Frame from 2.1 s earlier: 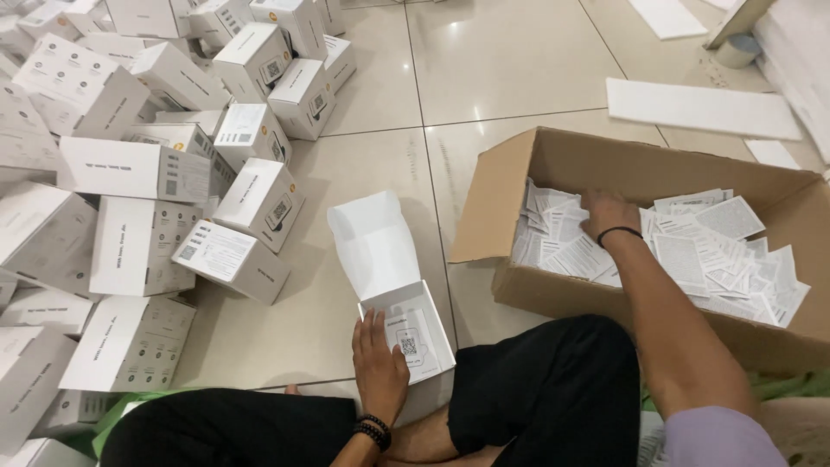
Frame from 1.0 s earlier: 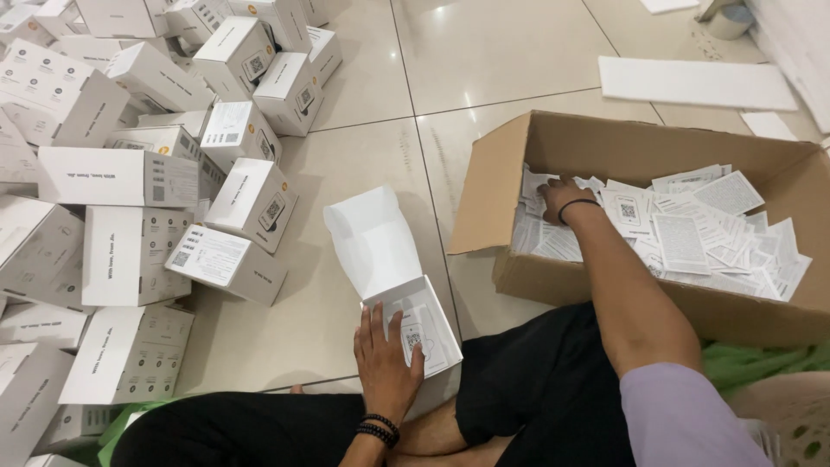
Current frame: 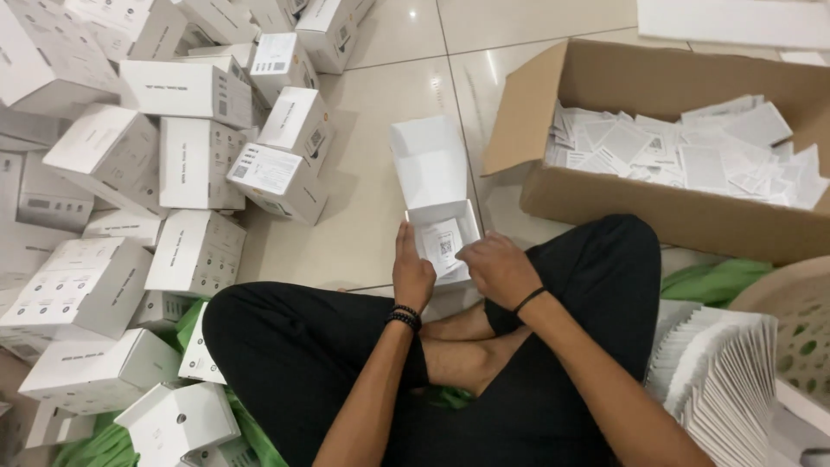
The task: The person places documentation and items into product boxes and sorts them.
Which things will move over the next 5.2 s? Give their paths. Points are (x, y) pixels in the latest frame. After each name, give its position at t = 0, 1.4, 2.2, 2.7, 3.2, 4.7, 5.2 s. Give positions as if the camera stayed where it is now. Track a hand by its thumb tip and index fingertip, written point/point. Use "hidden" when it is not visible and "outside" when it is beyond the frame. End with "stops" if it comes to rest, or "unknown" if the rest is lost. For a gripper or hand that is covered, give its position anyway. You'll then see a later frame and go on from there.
white product box: (441, 239) (504, 241) (446, 248) (433, 251) (412, 268) (412, 268) (433, 267)
white paper leaflet: (442, 246) (513, 249) hidden hidden hidden hidden hidden
folded white cardboard insert with slot: hidden (818, 290) (447, 242) (435, 250) (379, 282) hidden hidden
white cardboard tray insert with round hole: hidden hidden hidden hidden hidden (379, 262) (411, 259)
left hand: (418, 263)/(408, 224) (658, 295)/(661, 245) (430, 226)/(430, 211) (410, 234)/(415, 218) (119, 441)/(92, 438) (402, 290)/(366, 214) (415, 284)/(392, 223)
right hand: (473, 266)/(463, 259) (790, 367)/(817, 328) (464, 289)/(451, 269) (440, 299)/(438, 285) (184, 447)/(175, 434) (450, 225)/(451, 202) (447, 248)/(453, 226)

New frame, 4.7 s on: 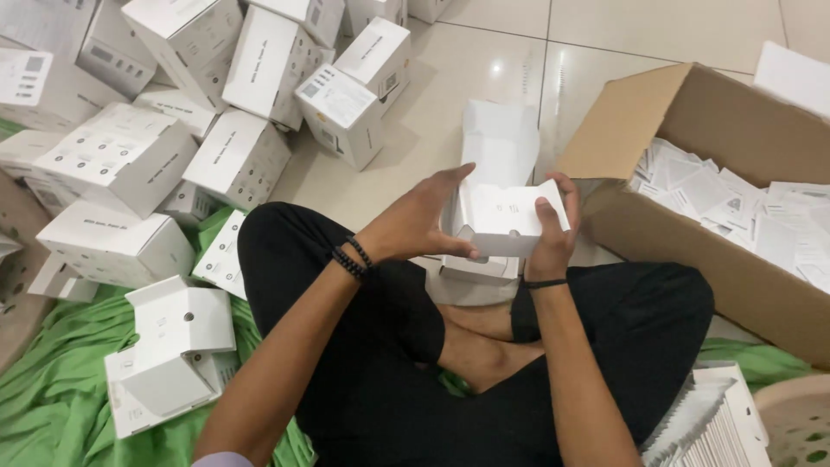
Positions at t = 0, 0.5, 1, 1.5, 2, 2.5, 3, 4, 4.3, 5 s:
white product box: (490, 240) (491, 237) (483, 225) (487, 227) (497, 193) (497, 223) (522, 192) (547, 91) outside outside
white product box: (340, 114) (340, 114) (340, 114) (340, 114) (340, 114) (340, 114) (340, 114) (337, 100) (334, 102) (473, 175)
white cardboard tray insert with round hole: (511, 215) (501, 223) (493, 224) (495, 206) (495, 206) hidden hidden hidden hidden hidden
left hand: (477, 251)/(464, 161) (472, 249)/(465, 180) (458, 252)/(464, 197) (486, 176)/(440, 132) (431, 121)/(454, 125) (478, 218)/(443, 181) (448, 157)/(457, 140) (393, 99)/(364, 76) (379, 104)/(358, 76) (422, 144)/(439, 138)
right hand: (542, 201)/(548, 176) (512, 223)/(525, 203) (503, 255)/(525, 204) (533, 187)/(539, 179) (600, 144)/(539, 139) (500, 216)/(525, 187) (570, 195)/(545, 169) (476, 203)/(494, 153) (457, 200)/(466, 161) (532, 185)/(518, 174)

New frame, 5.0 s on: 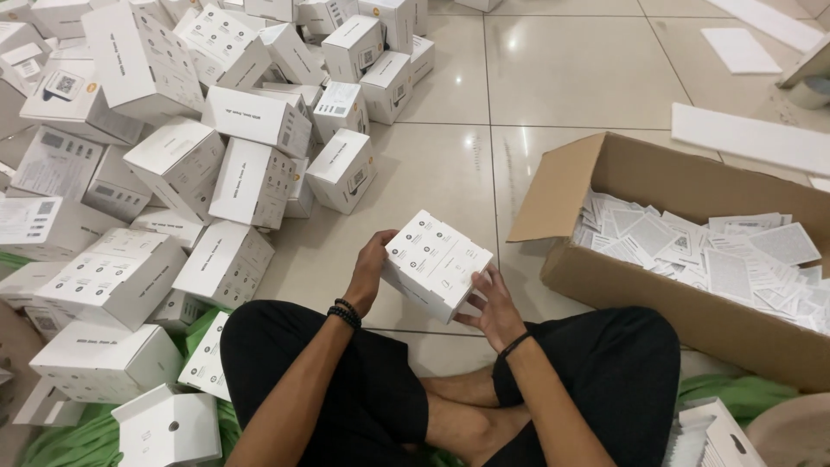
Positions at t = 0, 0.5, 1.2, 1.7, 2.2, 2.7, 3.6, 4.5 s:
white product box: (437, 265) (448, 276) (463, 277) (481, 272) (483, 257) (483, 257) (475, 271) (500, 279)
leaflet with QR code: hidden hidden hidden hidden (592, 196) (471, 294) (474, 271) (487, 289)
printed text leaflet: hidden hidden hidden hidden (662, 197) (567, 265) hidden (631, 292)
left hand: (383, 247)/(400, 238) (391, 241)/(394, 248) (433, 288)/(423, 257) (462, 284)/(443, 241) (517, 268)/(497, 229) (470, 282)/(473, 272) (464, 276)/(447, 240) outside/(745, 443)
right hand: (484, 271)/(475, 259) (515, 253)/(511, 227) (562, 193)/(558, 169) (633, 284)/(626, 254) (646, 191)/(643, 179) (576, 255)/(566, 244) (519, 298)/(500, 297) outside

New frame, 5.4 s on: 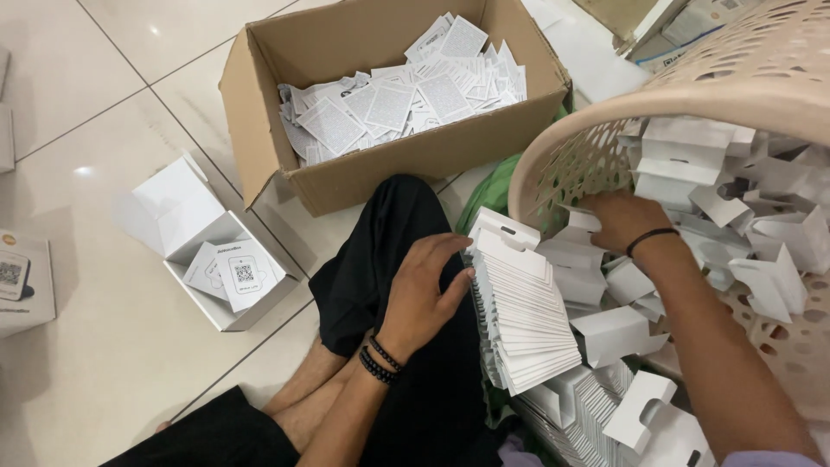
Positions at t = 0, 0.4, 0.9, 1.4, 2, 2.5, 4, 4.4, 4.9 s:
white product box: (226, 269) (226, 269) (226, 269) (209, 269) (207, 277) (207, 277) (207, 277) (207, 277) (230, 267)
folded white cardboard insert with slot: (580, 223) (567, 199) (190, 276) (221, 238) (197, 292) (85, 379) (85, 379) hidden hidden
white cardboard tray insert with round hole: hidden hidden hidden hidden hidden hidden outside (202, 261) (233, 249)
left hand: (470, 273)/(467, 242) (387, 267)/(383, 234) (238, 343)/(235, 330) (245, 284)/(236, 303) (147, 315)/(144, 299) outside outside (183, 321)/(92, 273) (223, 281)/(157, 248)
right hand: (598, 238)/(584, 208) (602, 193)/(590, 156) (228, 227)/(172, 227) (260, 223)/(245, 189) (215, 252)/(168, 254) outside outside (189, 235)/(177, 212) (227, 221)/(221, 201)

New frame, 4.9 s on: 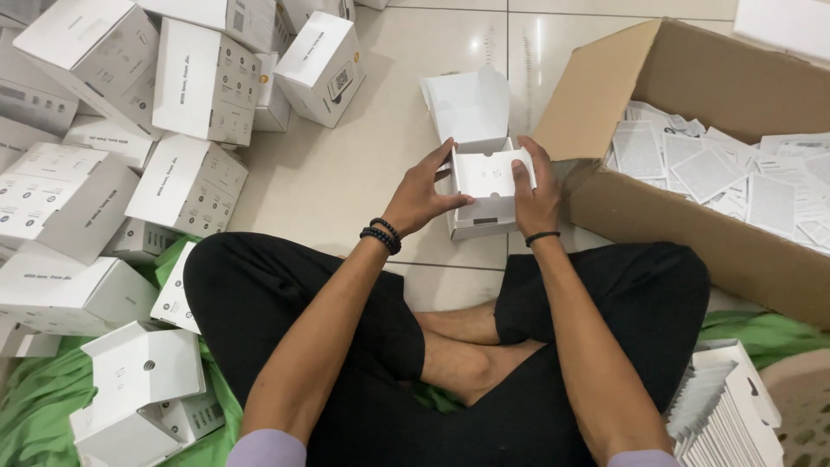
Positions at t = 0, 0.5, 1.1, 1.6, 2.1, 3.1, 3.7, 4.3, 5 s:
white product box: (482, 195) (473, 199) (473, 186) (464, 196) (466, 197) (469, 197) (478, 179) (480, 204) (480, 207)
white cardboard tray insert with round hole: (492, 182) (473, 205) (476, 190) (474, 180) (464, 197) hidden hidden hidden hidden
left hand: (473, 201)/(450, 136) (454, 233)/(441, 170) (453, 214)/(458, 155) (459, 187)/(466, 168) (431, 113)/(437, 127) (436, 159)/(440, 149) (420, 146)/(439, 151) (451, 168)/(447, 164) (454, 167)/(437, 176)
right hand: (518, 161)/(522, 140) (501, 209)/(507, 178) (495, 217)/(513, 178) (490, 231)/(504, 184) (520, 111)/(497, 126) (519, 172)/(507, 154) (548, 171)/(540, 145) (531, 174)/(530, 151) (529, 171)/(526, 152)

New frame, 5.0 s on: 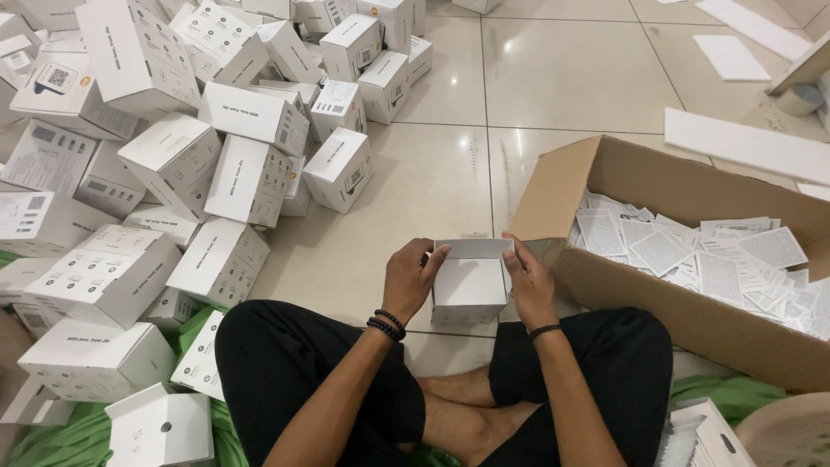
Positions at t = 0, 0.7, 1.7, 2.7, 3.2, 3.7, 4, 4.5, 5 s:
white product box: (338, 169) (338, 169) (362, 174) (431, 284) (456, 294) (459, 284) (482, 268) (491, 240) (491, 240)
white booklet with round logo: hidden hidden hidden hidden hidden hidden hidden (606, 179) (522, 213)
left hand: (447, 247)/(434, 255) (437, 293)/(434, 250) (354, 198)/(323, 162) (411, 259)/(384, 245) (434, 241)/(396, 193) (451, 283)/(458, 245) (479, 262)/(482, 232) (540, 230)/(535, 204) (512, 215)/(513, 218)
right hand: (506, 250)/(504, 235) (490, 301)/(498, 259) (424, 300)/(433, 258) (484, 267)/(481, 258) (494, 270)/(484, 261) (568, 226)/(570, 218) (595, 228)/(610, 202) (610, 184)/(605, 179) (621, 254)/(646, 234)

